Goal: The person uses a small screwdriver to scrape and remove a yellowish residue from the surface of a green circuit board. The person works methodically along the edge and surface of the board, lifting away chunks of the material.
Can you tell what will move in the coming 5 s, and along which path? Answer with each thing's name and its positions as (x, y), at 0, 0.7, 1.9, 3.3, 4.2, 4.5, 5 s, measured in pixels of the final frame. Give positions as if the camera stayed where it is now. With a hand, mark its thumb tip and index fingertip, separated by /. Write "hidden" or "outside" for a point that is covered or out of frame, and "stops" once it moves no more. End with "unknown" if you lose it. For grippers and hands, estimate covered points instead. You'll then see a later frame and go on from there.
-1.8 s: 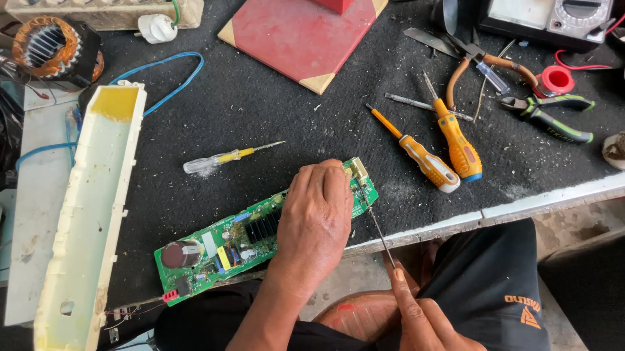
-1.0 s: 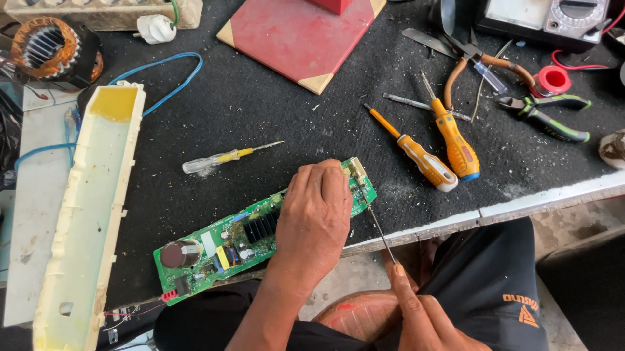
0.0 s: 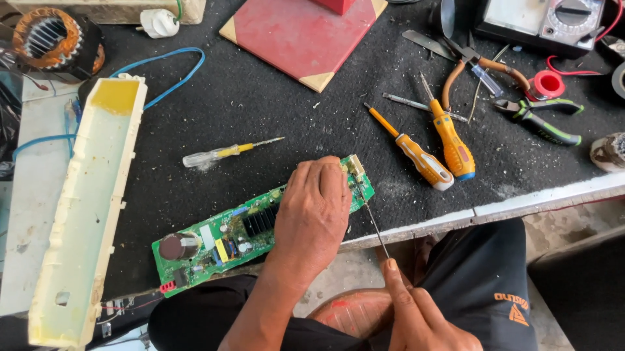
long thin metal screwdriver: (377, 231) (380, 229) (378, 229) (381, 225) (377, 224) (373, 213) (378, 228)
right hand: (427, 292)/(394, 258) (420, 298)/(396, 259) (412, 298)/(391, 257) (425, 302)/(399, 250) (407, 289)/(390, 258) (397, 277)/(385, 239) (422, 312)/(394, 255)

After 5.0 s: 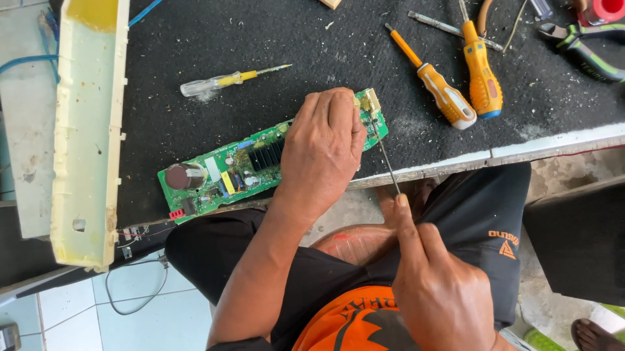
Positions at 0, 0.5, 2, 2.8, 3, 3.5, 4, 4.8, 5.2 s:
long thin metal screwdriver: (389, 167) (394, 163) (408, 158) (408, 155) (413, 156) (401, 171) (395, 161) (389, 165) (387, 162)
left hand: (354, 110)/(353, 112) (353, 114)/(354, 108) (342, 100)/(346, 95) (345, 98)/(349, 100) (345, 96)/(351, 99) (355, 108)/(363, 90) (364, 111)/(358, 93) (357, 104)/(356, 85) (355, 104)/(354, 92)
right hand: (424, 247)/(403, 194) (431, 229)/(411, 193) (464, 211)/(428, 178) (463, 203)/(433, 173) (475, 211)/(436, 176) (436, 239)/(418, 198) (449, 235)/(415, 188) (421, 244)/(405, 191) (424, 246)/(401, 189)

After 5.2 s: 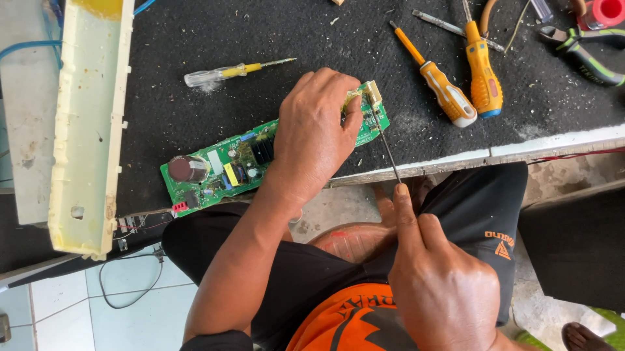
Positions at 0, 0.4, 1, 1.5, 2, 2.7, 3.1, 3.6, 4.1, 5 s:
long thin metal screwdriver: (390, 155) (387, 153) (386, 137) (397, 161) (426, 135) (439, 126) (433, 126) stops
left hand: (359, 98)/(358, 85) (358, 97)/(358, 87) (359, 96)/(359, 85) (356, 100)/(358, 86) (360, 98)/(362, 85) (352, 104)/(364, 77) (367, 102)/(364, 84) (370, 97)/(367, 95) (372, 86)/(365, 89) (343, 97)/(349, 107)
right hand: (425, 239)/(404, 182) (410, 238)/(399, 180) (385, 193)/(397, 156) (440, 236)/(415, 189) (464, 203)/(450, 169) (476, 198)/(466, 164) (469, 196)/(460, 162) (469, 199)/(457, 164) (469, 197)/(455, 164) (470, 198)/(461, 164)

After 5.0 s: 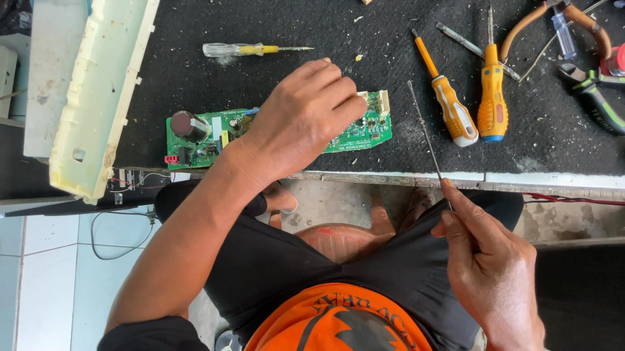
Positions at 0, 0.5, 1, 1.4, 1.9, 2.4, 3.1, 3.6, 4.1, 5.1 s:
long thin metal screwdriver: (430, 144) (439, 142) (481, 130) (428, 97) (422, 109) (423, 195) (402, 193) (401, 193) (400, 194) (389, 194)
green circuit board: (278, 133) (278, 133) (278, 133) (277, 134) (275, 135) (272, 136) (267, 139) stops
large yellowish residue chunk: hidden (371, 99) (420, 115) stops
left hand: (349, 97)/(352, 107) (380, 103)/(383, 97) (399, 99)/(399, 101) (306, 161)/(314, 100) (307, 160)/(319, 104) (354, 157)/(364, 123) (363, 156)/(369, 127) (363, 156)/(368, 127) (364, 154)/(369, 126) (366, 156)/(373, 123)
right hand: (452, 218)/(449, 184) (462, 217)/(459, 184) (489, 209)/(494, 169) (412, 158)/(448, 86) (432, 195)/(442, 150) (462, 288)/(453, 246) (447, 279)/(432, 243) (451, 279)/(428, 242) (453, 278)/(429, 241) (427, 289)/(406, 238)

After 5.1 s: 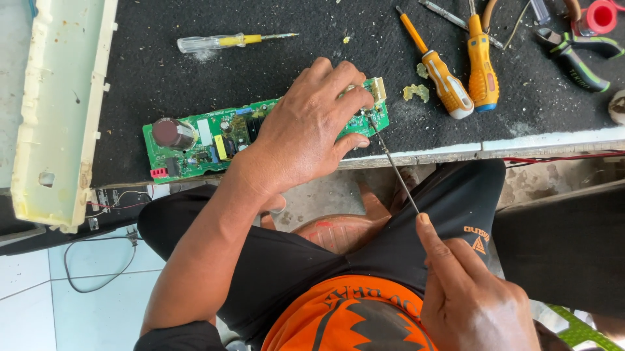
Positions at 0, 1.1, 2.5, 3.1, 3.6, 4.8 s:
left hand: (367, 138)/(373, 104) (368, 139)/(368, 99) (368, 136)/(341, 66) (370, 136)/(337, 74) stops
right hand: (449, 261)/(423, 215) (432, 265)/(408, 215) (447, 261)/(424, 217) (436, 267)/(408, 210) (428, 254)/(403, 213) (457, 252)/(424, 213)

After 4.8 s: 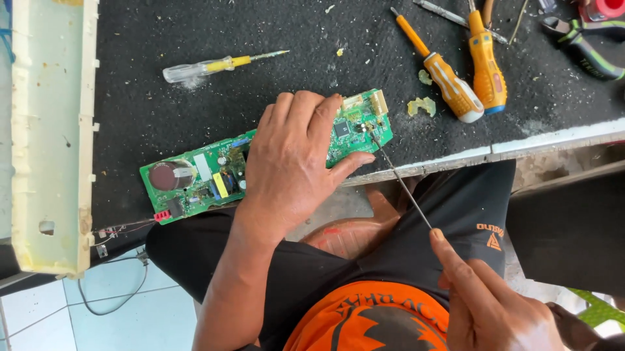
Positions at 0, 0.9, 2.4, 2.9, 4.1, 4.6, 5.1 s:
long thin metal screwdriver: (405, 188) (393, 186) (393, 178) (392, 174) (408, 174) (421, 177) (434, 176)
green circuit board: (266, 158) (264, 161) (266, 160) (266, 159) (275, 158) stops
right hand: (476, 273)/(438, 233) (439, 275)/(412, 231) (435, 257)/(416, 218) (426, 248)/(410, 212) (475, 244)/(437, 207) (480, 240)/(447, 210) (496, 246)/(465, 218)

